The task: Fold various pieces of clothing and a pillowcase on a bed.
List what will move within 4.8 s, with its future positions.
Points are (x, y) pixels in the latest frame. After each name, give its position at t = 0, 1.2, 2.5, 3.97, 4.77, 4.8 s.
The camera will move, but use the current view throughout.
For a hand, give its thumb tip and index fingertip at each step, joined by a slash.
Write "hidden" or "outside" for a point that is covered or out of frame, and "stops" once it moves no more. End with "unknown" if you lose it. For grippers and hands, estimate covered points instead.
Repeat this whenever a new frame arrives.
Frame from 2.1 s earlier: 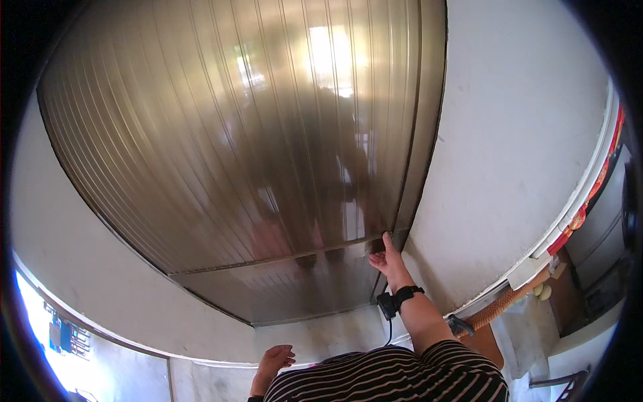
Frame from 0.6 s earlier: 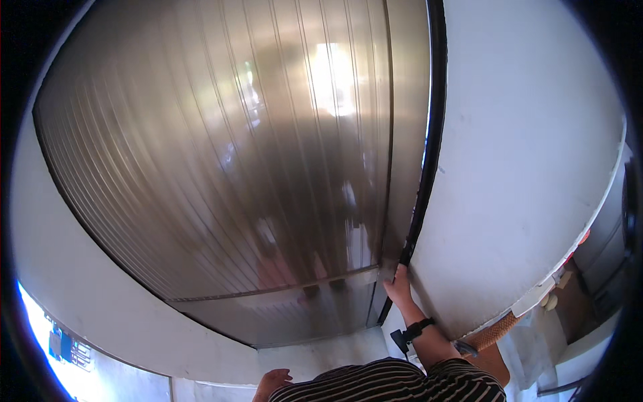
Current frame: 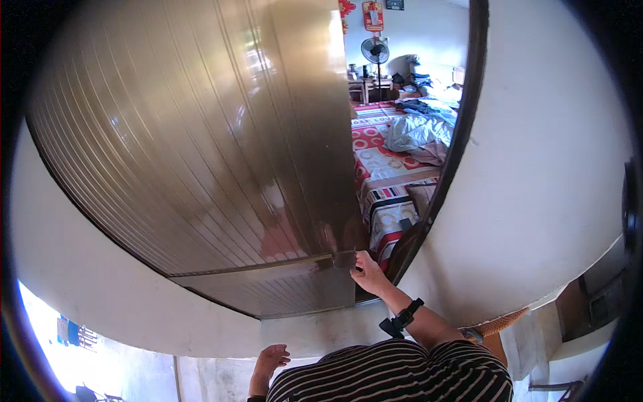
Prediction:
bronze metal door: (221, 171) (128, 266) (128, 266) (307, 340) (359, 343) (358, 342)
left hand: (282, 347)/(285, 346) (274, 332)/(279, 336) (290, 176)/(291, 180) (314, 178)/(314, 182) (331, 173)/(330, 177) (332, 172)/(331, 176)
right hand: (353, 269)/(354, 255) (283, 241)/(272, 241) (352, 224)/(353, 230) (322, 310)/(322, 313) (397, 287)/(401, 296) (398, 287)/(402, 293)

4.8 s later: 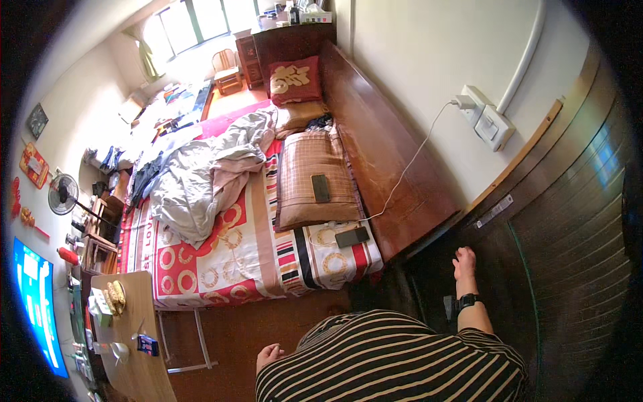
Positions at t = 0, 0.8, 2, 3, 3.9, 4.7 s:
bronze metal door: (537, 261) (444, 334) stops
left hand: (278, 344)/(279, 344) (271, 348)/(275, 349) (280, 377)/(283, 374) outside outside outside
right hand: (459, 246)/(460, 242) (473, 160)/(482, 134) (328, 308)/(315, 306) unknown

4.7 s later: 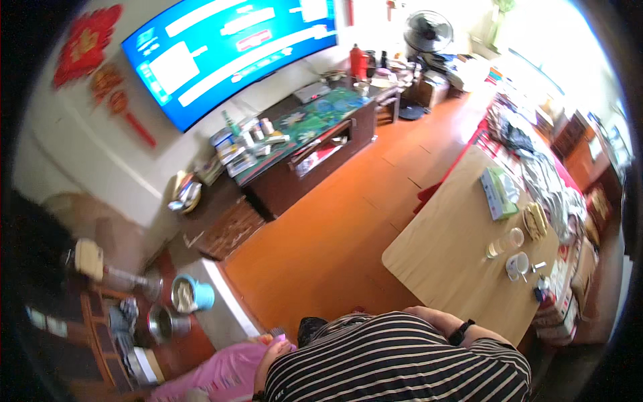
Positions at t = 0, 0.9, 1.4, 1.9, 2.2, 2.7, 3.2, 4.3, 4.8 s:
left hand: (291, 340)/(291, 337) (302, 195)/(303, 197) (343, 143)/(343, 148) (388, 100)/(387, 102) (399, 98)/(398, 102) (432, 85)/(430, 88) (470, 85)/(469, 88) (472, 68)/(472, 72) (478, 72)/(476, 74)
right hand: (402, 318)/(399, 317) (370, 237)/(368, 239) unknown

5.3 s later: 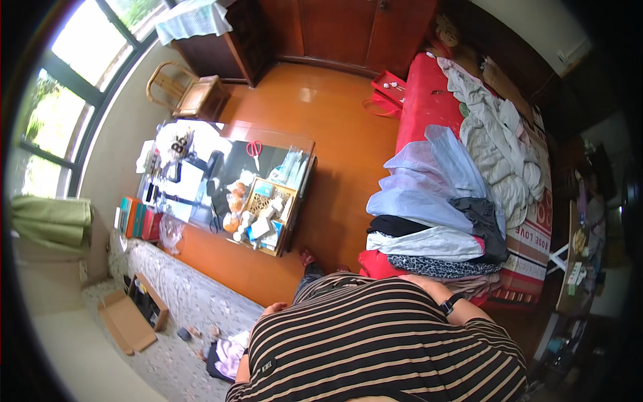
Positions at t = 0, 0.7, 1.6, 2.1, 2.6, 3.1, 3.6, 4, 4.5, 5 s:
thin-framed eyeglasses: (438, 92) (438, 92) (438, 92) (440, 100) (439, 103) (444, 86) hidden hidden hidden (446, 75)
left hand: (286, 304)/(284, 301) (297, 207)/(295, 208) (307, 117)/(304, 120) (341, 102)/(338, 111) (362, 102)/(360, 112) (388, 130)/(389, 139) (427, 158)/(428, 161) (448, 141)/(448, 141) (408, 96)/(402, 104) (400, 79)/(399, 89)
right hand: (393, 286)/(389, 285) (410, 210)/(407, 210) (431, 96)/(431, 99) (440, 101)/(444, 108) (436, 106)/(437, 107) (440, 85)/(444, 92) (377, 64)/(377, 69) (349, 75)/(348, 78) (351, 84)/(349, 90) (391, 109)/(386, 112)

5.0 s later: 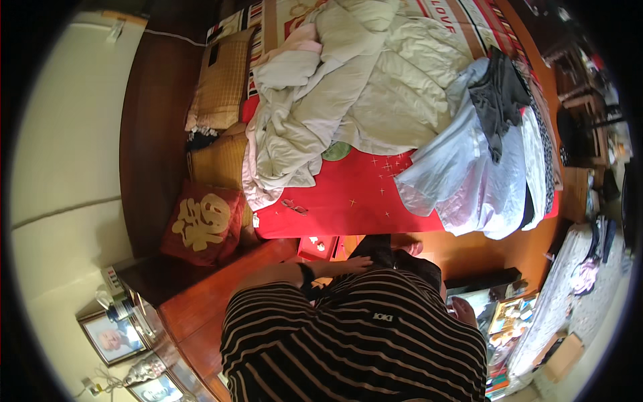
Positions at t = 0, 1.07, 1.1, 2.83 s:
white quilt with pink underside: (347, 90) (347, 90) (347, 90) (266, 55)
left hand: (364, 278)/(371, 269) (294, 189)/(293, 191) (293, 188)/(292, 191) (142, 202)/(145, 201)
right hand: (456, 297)/(452, 296) (426, 149)/(426, 155) (426, 148)/(426, 154) (616, 136)/(607, 119)

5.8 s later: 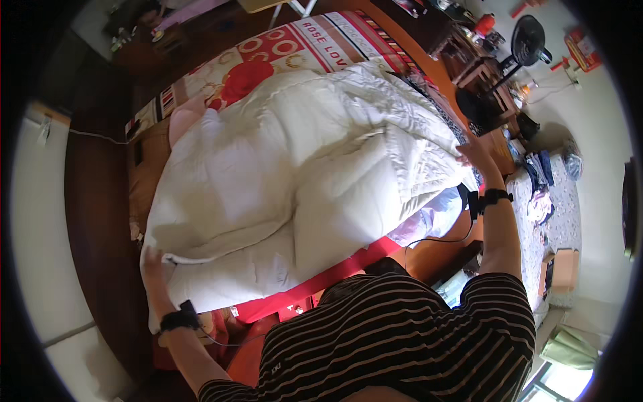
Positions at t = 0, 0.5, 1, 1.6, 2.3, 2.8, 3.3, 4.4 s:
white quilt with pink underside: (296, 181) (358, 158) (359, 153) (398, 121) (290, 192) (290, 192) (262, 200) (237, 216)
left hand: (142, 266)/(134, 262) (354, 214)/(350, 212) (381, 191)/(368, 190) (419, 129)/(410, 126) (439, 146)/(428, 137) (297, 283)/(290, 289) (209, 301)/(211, 304) (164, 311)/(167, 314)
right hand: (444, 137)/(449, 122) (460, 180)/(459, 181) (445, 180)/(441, 182) (483, 143)/(482, 143) (486, 161)/(486, 161) (438, 148)/(433, 146) (373, 204)/(368, 200) (282, 221)/(270, 216)

